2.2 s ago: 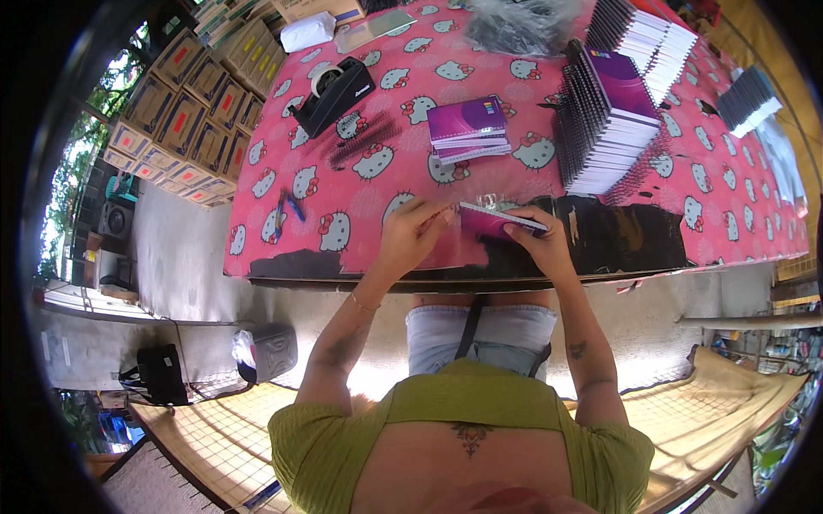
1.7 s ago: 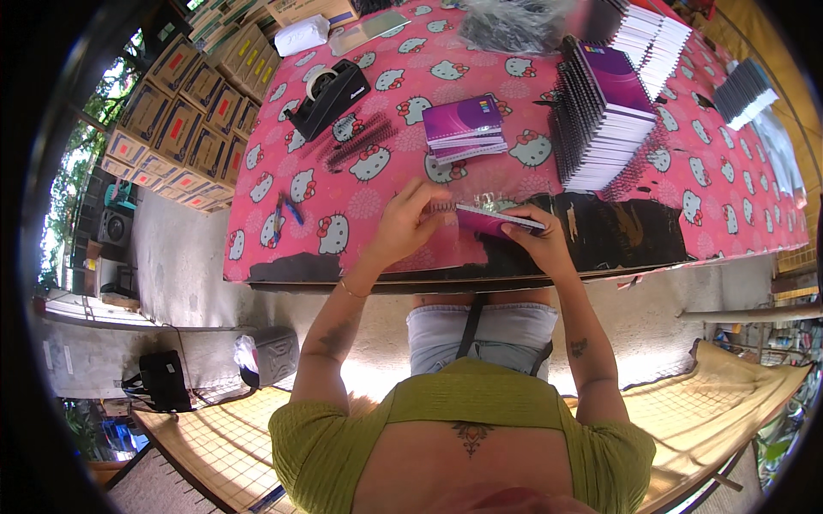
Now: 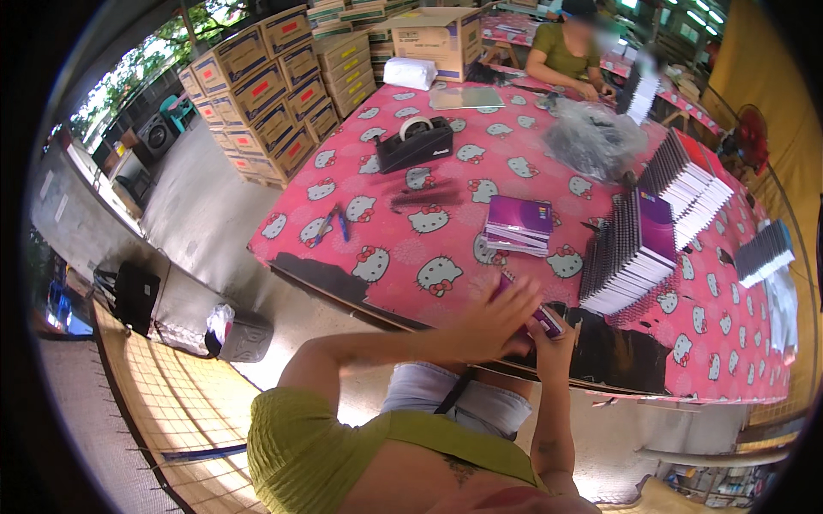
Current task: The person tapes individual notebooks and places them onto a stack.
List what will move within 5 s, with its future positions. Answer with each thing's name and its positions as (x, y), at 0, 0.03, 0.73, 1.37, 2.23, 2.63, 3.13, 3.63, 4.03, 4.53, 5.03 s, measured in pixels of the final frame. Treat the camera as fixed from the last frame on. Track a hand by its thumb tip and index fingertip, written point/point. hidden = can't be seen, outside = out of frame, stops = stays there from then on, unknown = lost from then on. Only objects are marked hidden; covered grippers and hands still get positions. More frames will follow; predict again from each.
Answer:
purple notebook: (535, 312) (527, 304) (511, 309) (532, 322) (685, 195) (659, 229) stops
purple notebook: (519, 215) (519, 215) (519, 215) (519, 215) (519, 215) (519, 215) (523, 212) (525, 305) stops
black spiral coil: (514, 283) (511, 280) (506, 297) (536, 315) hidden hidden hidden hidden hidden hidden hidden
black spiral coil: hidden hidden hidden hidden hidden hidden hidden hidden (447, 204) (474, 269) (487, 268)
left hand: (524, 351)/(530, 299) (518, 367)/(527, 319) (527, 351)/(534, 304) (528, 317)/(532, 310) (653, 199)/(664, 195) (632, 224)/(640, 222) (510, 234)/(520, 225) (480, 235)/(485, 220) (459, 220)/(458, 209) (480, 268)/(479, 263) (492, 273)/(494, 265)
right hand: (524, 324)/(525, 308) (527, 324)/(529, 307) (516, 325)/(516, 307) (548, 326)/(548, 319) (671, 264)/(684, 248) (663, 266)/(678, 252) (643, 328)/(658, 309) (533, 314)/(546, 301) (527, 312)/(532, 293) stops

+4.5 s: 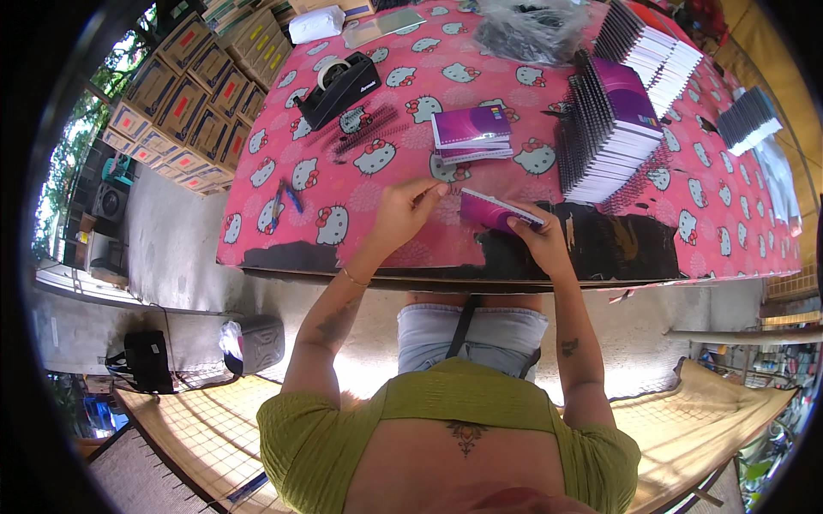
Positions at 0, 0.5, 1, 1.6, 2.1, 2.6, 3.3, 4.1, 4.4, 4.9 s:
purple notebook: (499, 212) (499, 211) (500, 213) (498, 218) (511, 229) (508, 235) (499, 226) (495, 221) (512, 224) (520, 236)
black spiral coil: (437, 193) (451, 187) (469, 194) (472, 191) (478, 207) (468, 220) (485, 207) (492, 209) (524, 223) (526, 228)
left hand: (442, 190)/(441, 185) (457, 191)/(457, 182) (464, 203)/(464, 185) (485, 217)/(459, 164) (509, 247)/(496, 184) (508, 260)/(501, 210) (507, 274)/(501, 222) (522, 284)/(522, 234) (521, 238)/(523, 209) (517, 235)/(522, 221)
right hand: (509, 221)/(505, 203) (510, 222)/(504, 204) (510, 220)/(505, 205) (506, 223)/(504, 205) (512, 231)/(507, 209) (513, 239)/(507, 218) (506, 237)/(501, 219) (512, 233)/(508, 213) (505, 235)/(504, 220) (542, 236)/(539, 230)

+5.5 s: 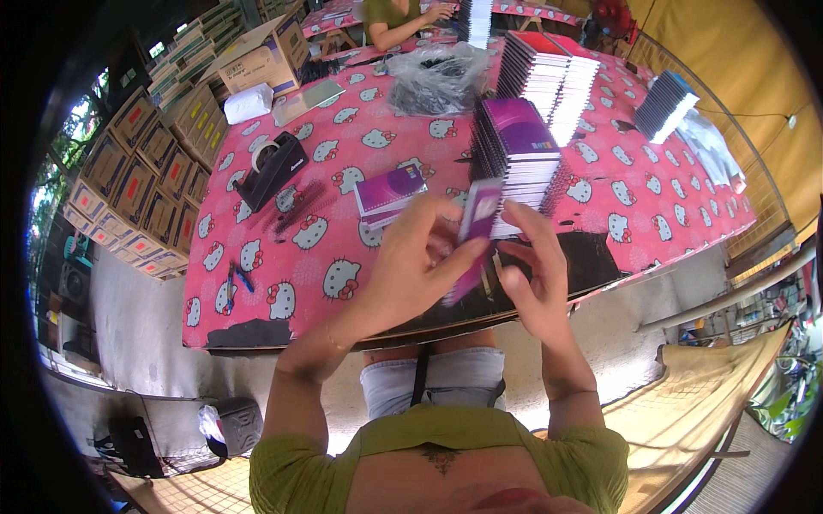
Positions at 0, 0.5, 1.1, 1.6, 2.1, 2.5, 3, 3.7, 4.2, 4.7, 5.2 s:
purple notebook: (473, 238) (523, 121) (511, 114) (520, 124) stops
purple notebook: (390, 188) hidden hidden (415, 221) (432, 266) (430, 262) (428, 263) (425, 266) (431, 271) (448, 271) (447, 271)
black spiral coil: hidden hidden hidden hidden (304, 198) (375, 260) (383, 255) (397, 254) (400, 249) (425, 242) (432, 250)
left hand: (478, 246)/(475, 220) (523, 112)/(511, 95) (492, 91)/(483, 71) (397, 232)/(406, 213) (324, 202)/(323, 193) (378, 260)/(382, 245) (384, 252)/(385, 239) (394, 260)/(391, 249) (404, 263)/(401, 243) (441, 293)/(416, 243) (441, 288)/(413, 238)
right hand: (498, 258)/(513, 205) (551, 124)/(550, 105) (492, 141)/(494, 131) (442, 229)/(454, 198) (446, 265)/(453, 245) (441, 268)/(435, 253) (440, 270)/(435, 256) (440, 270)/(437, 257) (439, 271)/(434, 255) (448, 272)/(446, 256) (447, 275)/(443, 258)

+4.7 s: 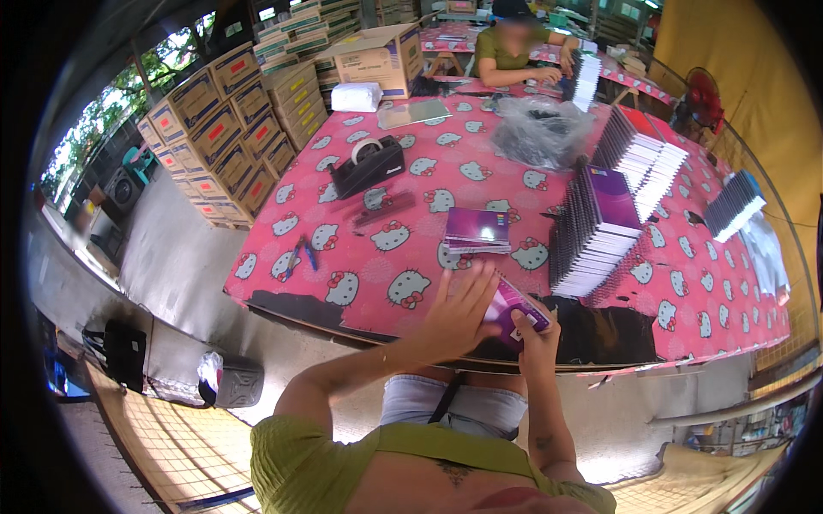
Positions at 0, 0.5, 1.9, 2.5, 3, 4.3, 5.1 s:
purple notebook: (514, 312) (514, 313) (508, 322) (496, 309) (504, 313) (560, 239) (614, 194)
black spiral coil: (502, 280) (505, 289) (476, 298) (487, 294) (499, 302) hidden hidden
left hand: (500, 331)/(493, 279) (502, 326)/(492, 273) (514, 342)/(505, 283) (518, 347)/(516, 297) (511, 331)/(517, 304) (533, 247)/(555, 230) (499, 226)/(508, 213)
right hand: (512, 314)/(514, 299) (511, 316)/(511, 300) (498, 325)/(502, 298) (503, 327)/(498, 306) (497, 324)/(497, 311) (604, 270)/(626, 251) (656, 283)/(671, 264)

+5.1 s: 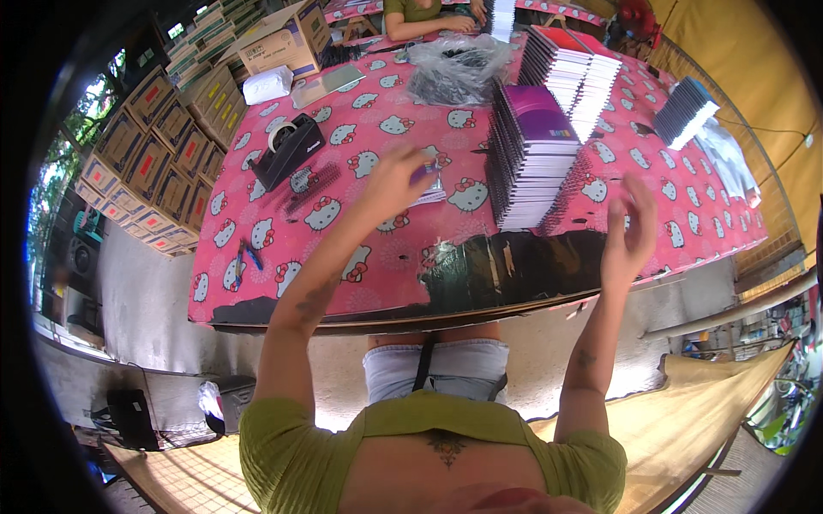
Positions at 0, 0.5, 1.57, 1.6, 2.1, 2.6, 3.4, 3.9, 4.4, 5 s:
purple notebook: (420, 173) (405, 192) (403, 262) (403, 267) (426, 257) (425, 256) (415, 261) (418, 258) (419, 260) (433, 267)
black spiral coil: hidden hidden hidden hidden hidden hidden (350, 254) (364, 252) (371, 253) (399, 252)
left hand: (424, 174)/(431, 158) (409, 226)/(411, 203) (386, 237)/(395, 215) (387, 243)/(397, 222) (410, 271)/(417, 249) (376, 210)/(375, 193) (349, 252)/(354, 247) (370, 252)/(369, 243) (378, 260)/(379, 242) (402, 261)/(403, 241)
right hand: (607, 200)/(620, 176) (458, 255)/(458, 228) (424, 326)/(413, 296) (426, 330)/(412, 304) (433, 257)/(439, 227) (437, 258)/(447, 241) (427, 264)/(422, 249) (430, 264)/(425, 252) (430, 266)/(426, 255) (445, 270)/(441, 258)

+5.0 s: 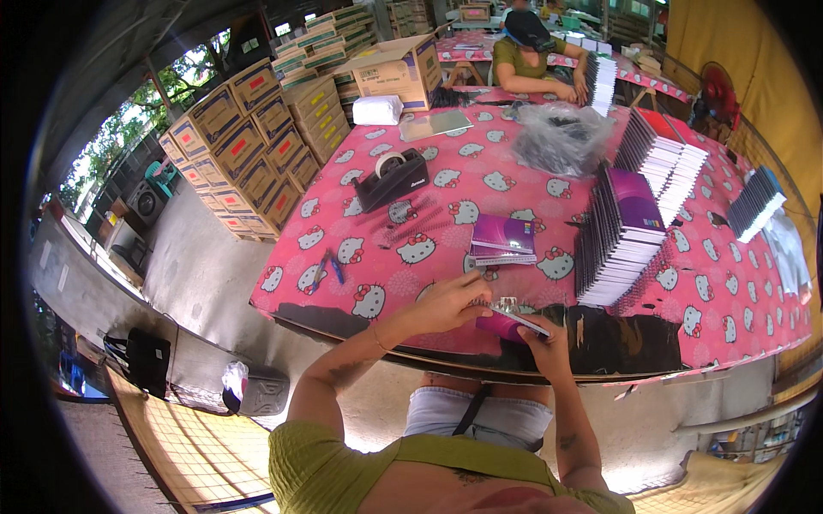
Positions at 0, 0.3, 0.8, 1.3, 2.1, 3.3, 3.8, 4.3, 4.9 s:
purple notebook: (511, 324) (517, 331) (529, 327) (523, 339) (536, 328) (534, 328) (535, 329) (536, 331) (537, 337)
black spiral coil: (484, 303) (499, 302) (515, 299) (522, 320) (527, 318) (502, 315) stops
left hand: (485, 312)/(490, 294) (498, 337)/(496, 297) (511, 334)/(509, 288) (523, 334)/(512, 275) (532, 332)/(536, 295) (533, 331)/(532, 322) stops
right hand: (521, 329)/(519, 317) (526, 334)/(526, 322) (533, 334)/(534, 320) (525, 337)/(525, 324) (529, 330)/(528, 317) (545, 335)/(549, 322) (547, 333)/(548, 324) (546, 335)/(547, 326) (550, 334)/(551, 332)

